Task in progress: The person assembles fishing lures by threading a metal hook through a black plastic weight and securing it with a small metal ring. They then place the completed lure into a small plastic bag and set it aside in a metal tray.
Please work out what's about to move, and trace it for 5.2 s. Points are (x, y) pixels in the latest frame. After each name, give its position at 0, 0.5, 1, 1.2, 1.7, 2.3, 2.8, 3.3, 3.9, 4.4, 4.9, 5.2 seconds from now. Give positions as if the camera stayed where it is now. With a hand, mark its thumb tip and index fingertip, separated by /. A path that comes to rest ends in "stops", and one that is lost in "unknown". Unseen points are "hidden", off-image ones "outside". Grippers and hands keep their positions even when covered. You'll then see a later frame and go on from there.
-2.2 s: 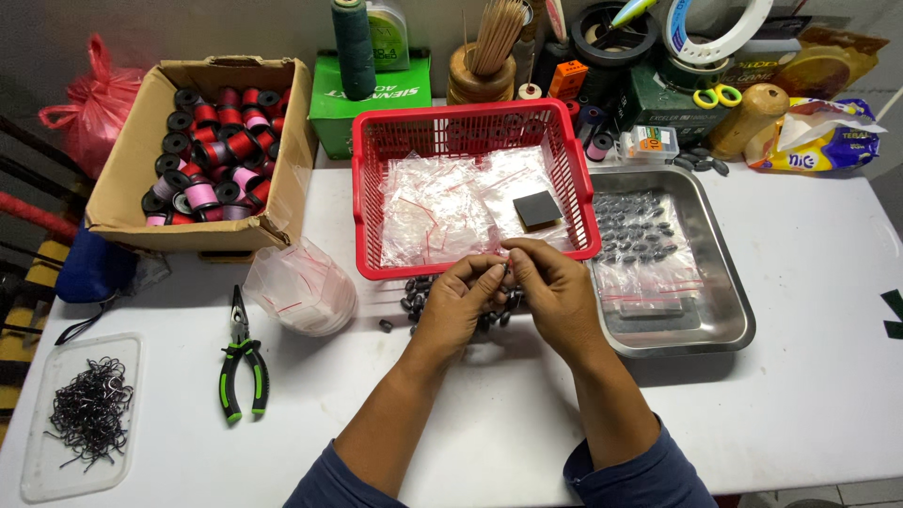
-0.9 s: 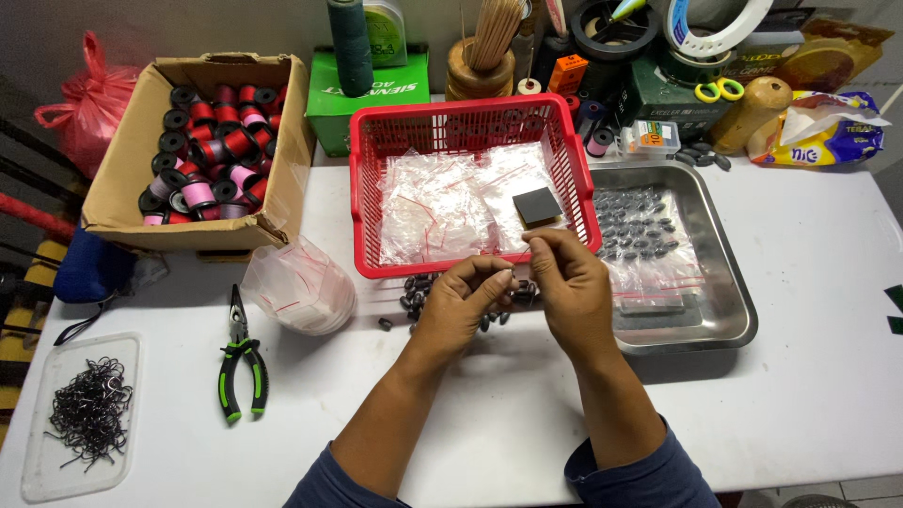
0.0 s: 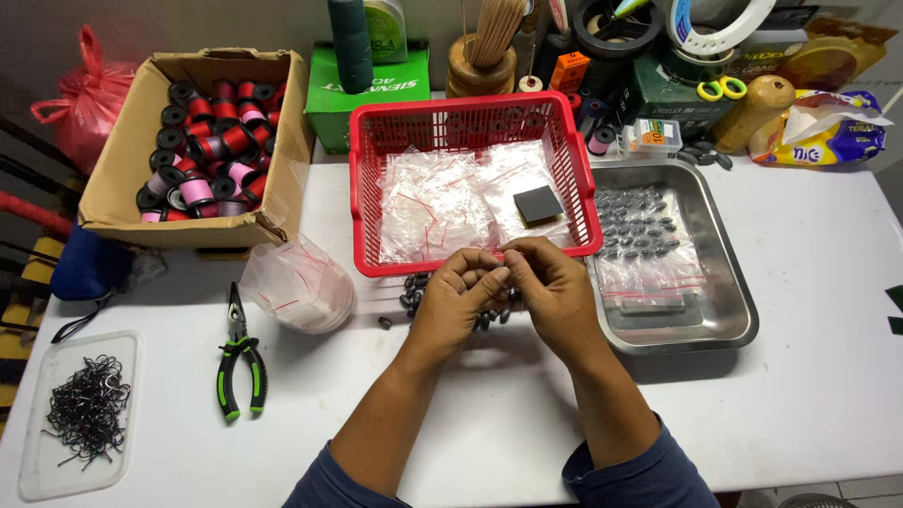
right hand: (510, 256)/(501, 250) (524, 247)/(514, 243) (522, 245)/(512, 242) (517, 246)/(507, 245) (524, 242)/(513, 241) (557, 226)/(544, 230) (514, 250)/(505, 253) (518, 245)/(509, 250) (518, 246)/(509, 252) (527, 242)/(517, 249) (502, 256)/(492, 258) (530, 236)/(514, 237)

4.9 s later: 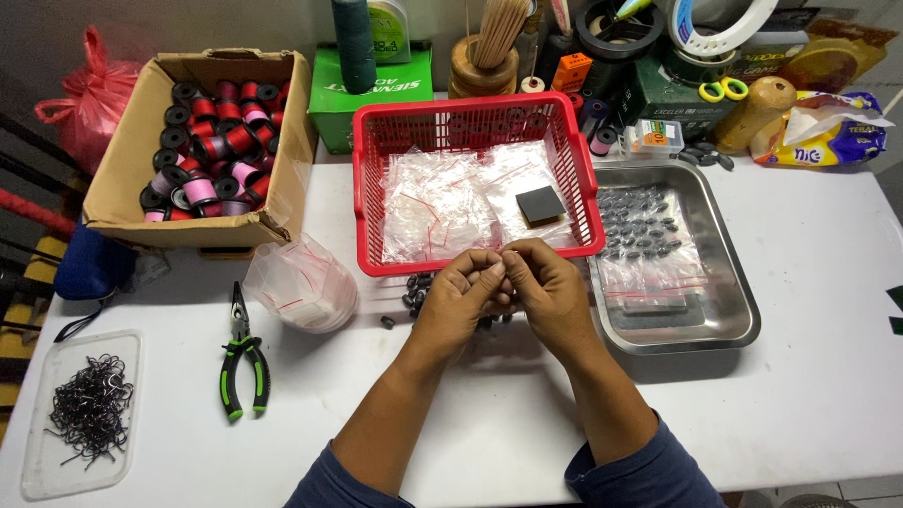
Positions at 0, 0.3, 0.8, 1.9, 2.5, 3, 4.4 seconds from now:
left hand: (502, 265)/(504, 262) (510, 268)/(513, 265) (507, 267)/(515, 269) (506, 268)/(517, 278) (517, 276)/(512, 269) (512, 272)/(514, 270) (506, 268)/(515, 270)
right hand: (504, 257)/(494, 259) (532, 236)/(516, 238) (533, 238)/(518, 245) (519, 244)/(507, 248) (526, 242)/(513, 243) (520, 245)/(507, 248) (521, 247)/(508, 251)

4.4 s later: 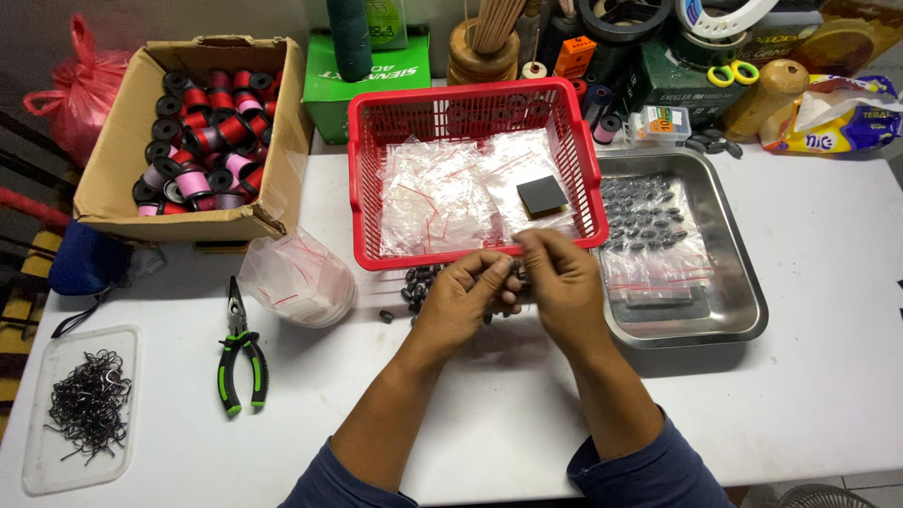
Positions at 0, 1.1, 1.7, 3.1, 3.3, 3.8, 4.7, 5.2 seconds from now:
black oval fishing weights (small handful): (514, 262) (508, 264) (504, 268) (508, 263) (507, 263) (500, 259) (525, 277) (527, 279)
left hand: (506, 261)/(515, 263) (515, 271)/(509, 262) (517, 274)/(504, 263) (504, 260)/(513, 252) (502, 259)/(515, 253) (506, 263)/(504, 253) (526, 279)/(525, 270) (524, 277)/(524, 275)
right hand: (521, 239)/(508, 244) (517, 241)/(503, 242) (611, 207)/(591, 211) (581, 222)/(580, 224) stops

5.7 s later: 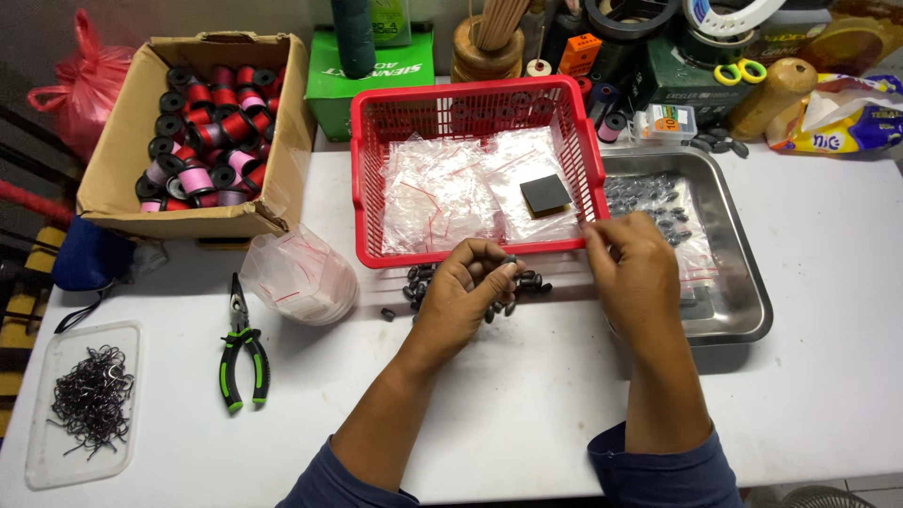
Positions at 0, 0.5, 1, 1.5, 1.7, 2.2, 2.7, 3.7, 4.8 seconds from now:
thin metal wire: hidden (560, 269) (555, 273) hidden hidden hidden (535, 287) (530, 296) (534, 296)
left hand: (514, 266)/(507, 255) (522, 273)/(520, 253) (527, 276)/(524, 256) (522, 274)/(520, 257) (521, 274)/(519, 258) (521, 272)/(518, 258) (525, 273)/(526, 258) (514, 266)/(527, 266) (527, 288)/(512, 275)
right hand: (592, 230)/(587, 230) (586, 233)/(572, 241) (574, 235)/(560, 241) (540, 242)/(533, 242) (541, 242)/(532, 241) (517, 258)/(505, 257) (542, 244)/(528, 245) (522, 257)/(509, 251) (521, 254)/(509, 249)

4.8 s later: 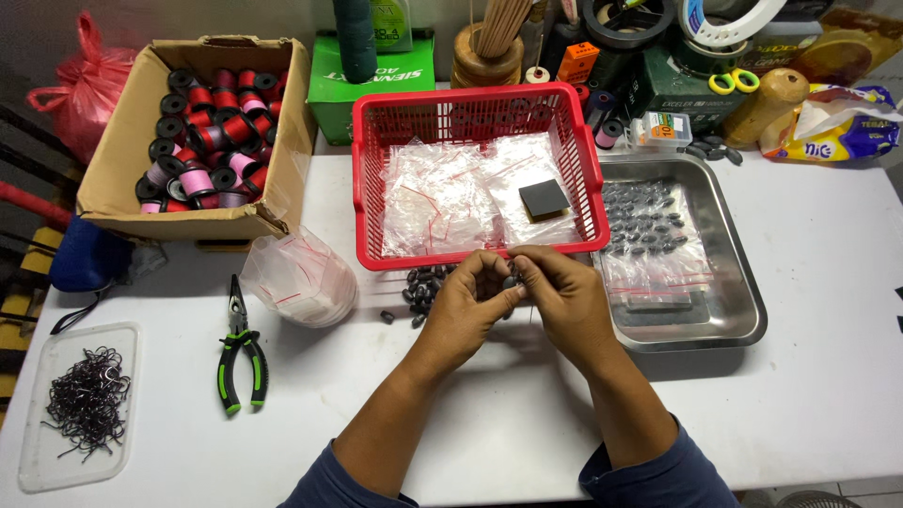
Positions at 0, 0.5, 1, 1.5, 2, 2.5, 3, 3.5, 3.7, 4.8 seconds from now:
black oval fishing weights (small handful): (511, 281) (512, 276) (520, 273) (519, 268) (519, 280) (531, 284) stops
thin metal wire: (532, 298) (533, 301) (533, 300) (527, 301) (613, 242) (601, 251) hidden hidden hidden hidden
left hand: (525, 289)/(510, 277) (526, 283)/(514, 272) (520, 270)/(524, 271) (515, 269)/(525, 274) (525, 287)/(519, 276) (525, 282)/(533, 275) stops
right hand: (519, 256)/(507, 251) (528, 256)/(514, 248) (531, 255)/(514, 248) (527, 255)/(516, 254) (635, 211)/(622, 214) (620, 209)/(610, 208) (577, 227)/(576, 224) (572, 233)/(573, 229) (571, 233)/(572, 231) (567, 221)/(562, 226)

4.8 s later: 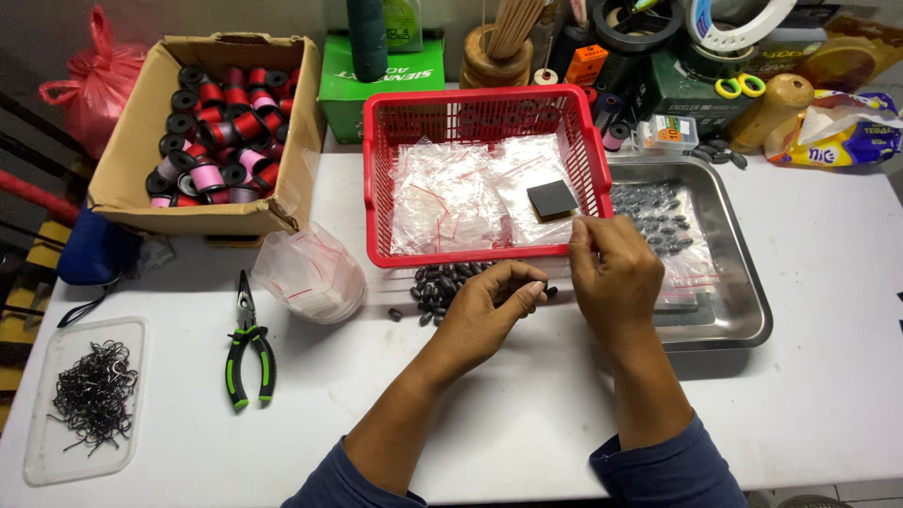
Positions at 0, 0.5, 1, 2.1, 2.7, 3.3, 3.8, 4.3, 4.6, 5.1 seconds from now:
left hand: (541, 285)/(547, 277) (538, 278)/(543, 268) (542, 302)/(547, 296) (541, 301)/(537, 306) (545, 307)/(543, 306) (543, 308)/(543, 308) (536, 332)/(541, 331) stops
right hand: (578, 221)/(573, 226) (505, 191)/(509, 194) (454, 203)/(451, 173) (456, 209)/(455, 206) (454, 205)/(455, 195) (449, 208)/(459, 195) stops

